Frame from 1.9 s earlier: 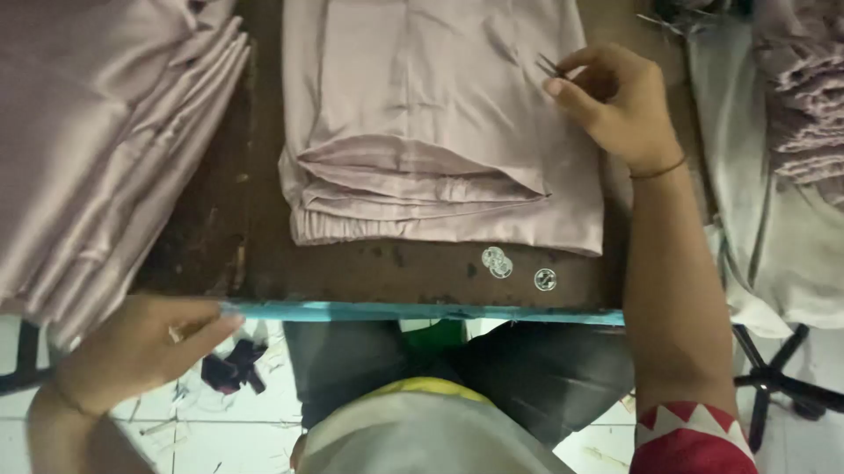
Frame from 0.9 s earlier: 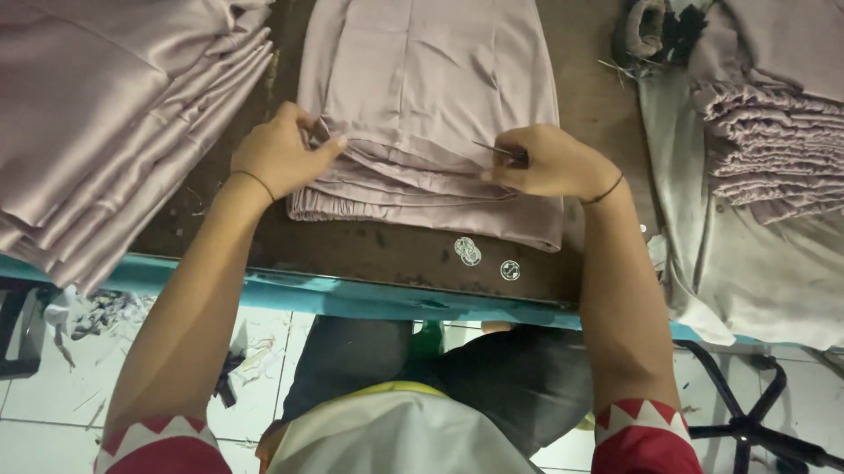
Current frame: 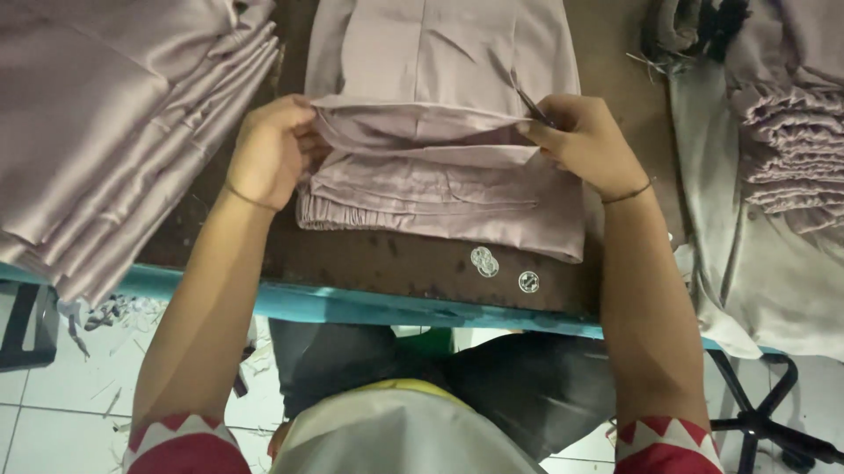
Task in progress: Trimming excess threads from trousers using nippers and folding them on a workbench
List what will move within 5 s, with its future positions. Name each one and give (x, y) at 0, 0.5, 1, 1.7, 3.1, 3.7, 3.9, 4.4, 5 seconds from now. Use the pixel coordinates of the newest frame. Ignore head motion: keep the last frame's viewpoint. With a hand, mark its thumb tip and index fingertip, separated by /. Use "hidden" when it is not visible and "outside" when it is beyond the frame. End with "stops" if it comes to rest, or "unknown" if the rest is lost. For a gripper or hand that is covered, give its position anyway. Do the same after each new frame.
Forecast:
blue-handled thread nippers: (535, 111) (553, 123) (569, 122) (567, 116) (540, 120) (541, 124) (543, 123) (551, 134) (563, 133)
left hand: (313, 115)/(313, 106) (312, 104)/(317, 96) (302, 118)/(309, 112) (323, 134)/(324, 120) (467, 200)/(464, 181) (456, 167)/(461, 170) (452, 157)/(454, 171) (348, 147)/(339, 146) (315, 157)/(313, 148)
right hand: (523, 130)/(527, 133) (527, 119)/(537, 124) (549, 112)/(545, 113) (551, 102)/(549, 110) (521, 121)/(537, 135) (525, 125)/(541, 142) (526, 125)/(535, 140) (530, 146)/(531, 141) (534, 150)/(539, 137)

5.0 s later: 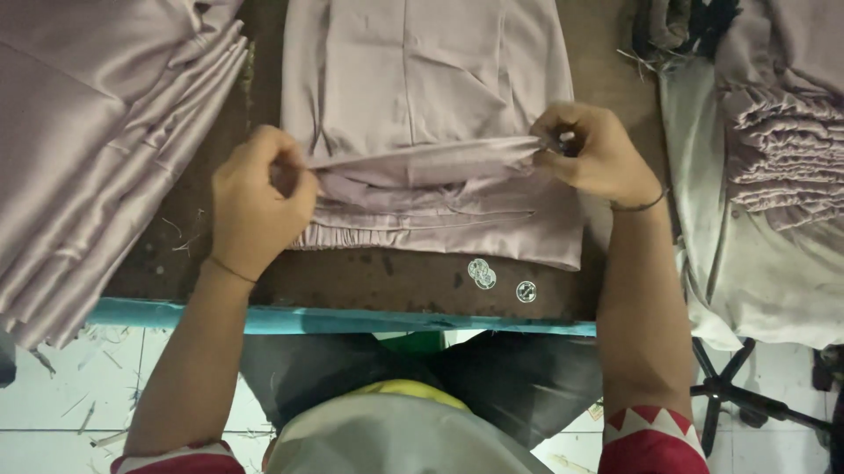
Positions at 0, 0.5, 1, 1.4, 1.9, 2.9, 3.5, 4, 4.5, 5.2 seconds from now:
mauve satin trousers: (430, 129) (439, 131) (437, 115) (434, 111) (428, 139) (433, 143) (432, 140) (430, 139) stops
blue-handled thread nippers: (564, 140) (592, 132) (599, 92) (592, 77) (526, 186) (547, 133) (478, 168) (458, 191) (441, 194) (447, 192)
left hand: (303, 173)/(301, 165) (314, 167)/(339, 148) (335, 39)/(331, 63) (356, 71)/(355, 81) (416, 217)/(408, 193) (376, 151)/(384, 118) (404, 212)/(404, 214) (410, 187)/(409, 184) (416, 181)/(412, 179) (417, 181)/(414, 175)
right hand: (534, 157)/(539, 144) (564, 137)/(565, 124) (561, 100)/(578, 90) (557, 74)/(562, 88) (499, 236)/(507, 200) (536, 146)/(525, 142) (465, 181)/(451, 161) (455, 212)/(448, 186) (433, 214)/(429, 193) (435, 209)/(430, 195)

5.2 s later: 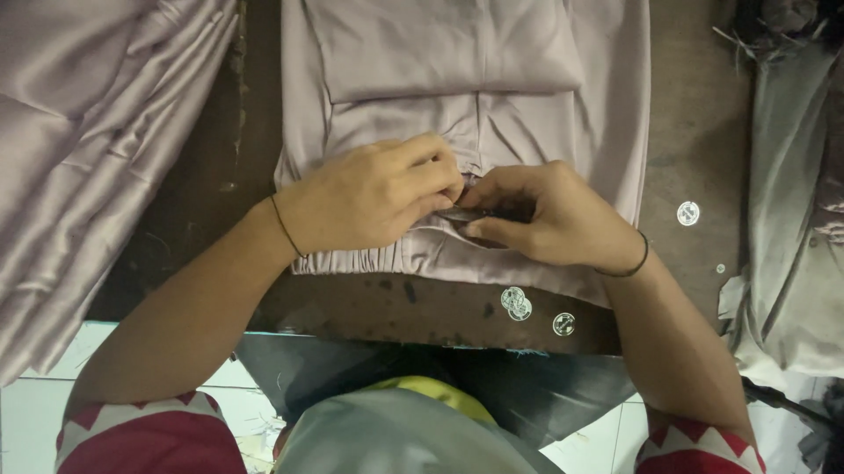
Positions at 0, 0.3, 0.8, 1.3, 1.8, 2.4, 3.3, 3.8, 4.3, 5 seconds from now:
blue-handled thread nippers: (483, 213) (484, 215) (480, 220) (502, 220) (512, 220) (513, 224) (484, 217) (499, 211) (513, 203) (516, 184)
left hand: (447, 201)/(445, 195) (448, 198)/(448, 195) (455, 203)/(452, 196) (445, 187)/(445, 185) (137, 362)/(124, 409) (421, 243)/(423, 223) (445, 215)/(444, 205) (380, 217)/(384, 225) (407, 311)/(399, 276) (461, 221)/(458, 216)
right hand: (467, 234)/(461, 215) (470, 237)/(465, 215) (469, 243)/(460, 213) (484, 245)/(468, 213) (504, 245)/(484, 218) (503, 254)/(482, 217) (472, 239)/(462, 202) (487, 237)/(474, 200) (491, 237)/(508, 212) (513, 208)/(501, 188)

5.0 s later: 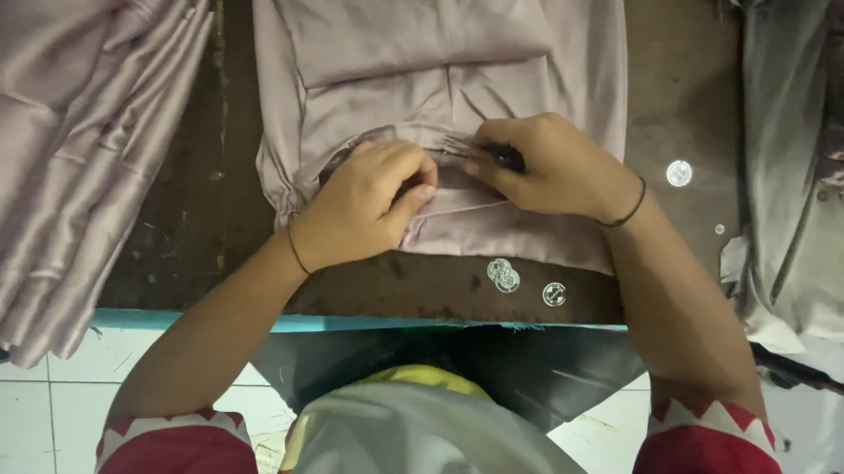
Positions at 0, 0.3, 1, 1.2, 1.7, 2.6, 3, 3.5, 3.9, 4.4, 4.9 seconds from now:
mauve satin trousers: (443, 124) (445, 121) (448, 108) (447, 113) (445, 113) (444, 114) (440, 122) (440, 122) (444, 117) (427, 118) (417, 123)
blue-handled thread nippers: (488, 153) (485, 157) (473, 178) (472, 184) (479, 181) (481, 189) (486, 174) (472, 193) (490, 145) (476, 136) (467, 159)
left hand: (433, 192)/(430, 187) (428, 182)/(427, 179) (427, 186)/(428, 179) (427, 184)/(428, 177) (427, 182)/(435, 179) (428, 185)/(432, 186) (115, 294)/(145, 297) (406, 251)/(405, 209) (414, 165)/(417, 171) (423, 128)/(412, 157) (423, 128)/(378, 170)
right hand: (486, 177)/(475, 158) (477, 170)/(476, 175) (467, 197)/(466, 170) (464, 204)/(462, 174) (459, 202)/(462, 185) (449, 208)/(454, 193) (467, 232)/(459, 173) (461, 223)/(457, 181) (486, 172)/(481, 128) (462, 149)/(466, 110) (437, 169)/(455, 140)

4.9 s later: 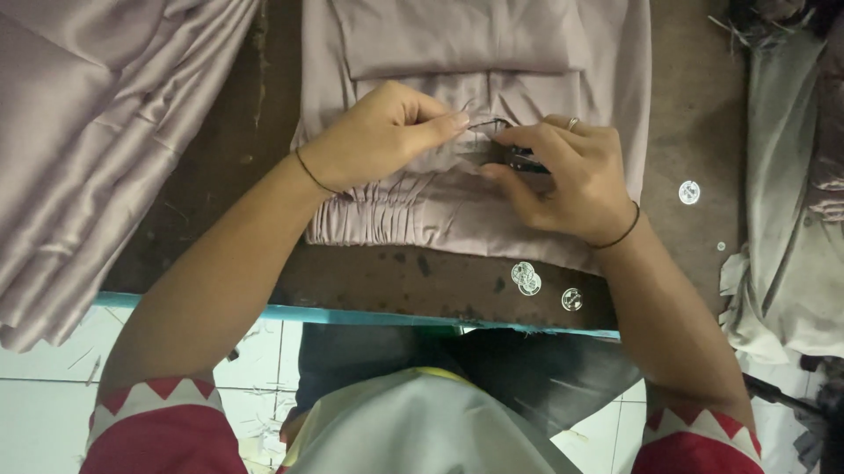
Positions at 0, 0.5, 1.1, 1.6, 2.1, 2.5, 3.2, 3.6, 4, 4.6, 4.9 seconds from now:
mauve satin trousers: (473, 118) (478, 121) (496, 124) (501, 126) (502, 125) (504, 128) (488, 121) stops
blue-handled thread nippers: (510, 158) (508, 160) (520, 156) (514, 162) (544, 167) (781, 61) (652, 141) (759, 44) (705, 106) (695, 106) (687, 129)
left hand: (470, 125)/(423, 162) (472, 128)/(418, 164) (469, 126)/(406, 152) (471, 131)/(411, 157) (470, 167)/(473, 178) (408, 263)/(434, 262) (364, 129)/(366, 151) (368, 9)/(377, 17) (401, 45)/(380, 64) (451, 205)/(465, 192) (456, 210)/(458, 205)
right hand: (480, 167)/(501, 139) (480, 167)/(503, 148) (494, 174)/(513, 146) (485, 171)/(506, 151) (509, 175)/(497, 149) (727, 41)/(756, 92) (605, 163)/(610, 169) (708, 18)/(731, 89) (763, 7)/(774, 37) (763, 12)/(776, 42) (738, 8)/(761, 43)

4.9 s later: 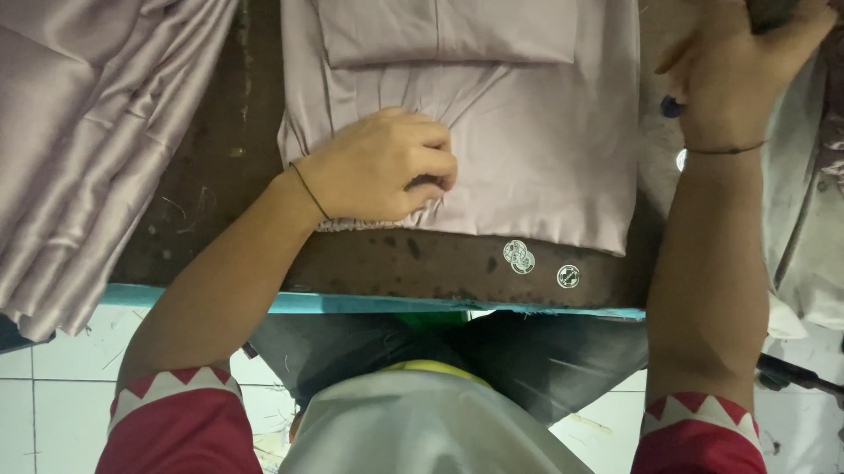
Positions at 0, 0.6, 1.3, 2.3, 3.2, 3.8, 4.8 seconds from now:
mauve satin trousers: (460, 108) (460, 108) (461, 111) (461, 107) (460, 94) (464, 96) (465, 82)
blue-handled thread nippers: (677, 97) (653, 72) (548, 156) (529, 97) (444, 184) (434, 185) (446, 201)
left hand: (440, 193)/(442, 187) (227, 280)/(178, 329) (375, 171)/(356, 174) (391, 205)/(400, 186) (389, 175)/(385, 176) (395, 178)/(391, 176) (384, 178)/(383, 180)
right hand: outside (594, 90)/(564, 62) (521, 170)/(515, 166) (500, 122)/(521, 66) (429, 208)/(420, 174) (426, 202)/(419, 183) (432, 229)/(425, 196)

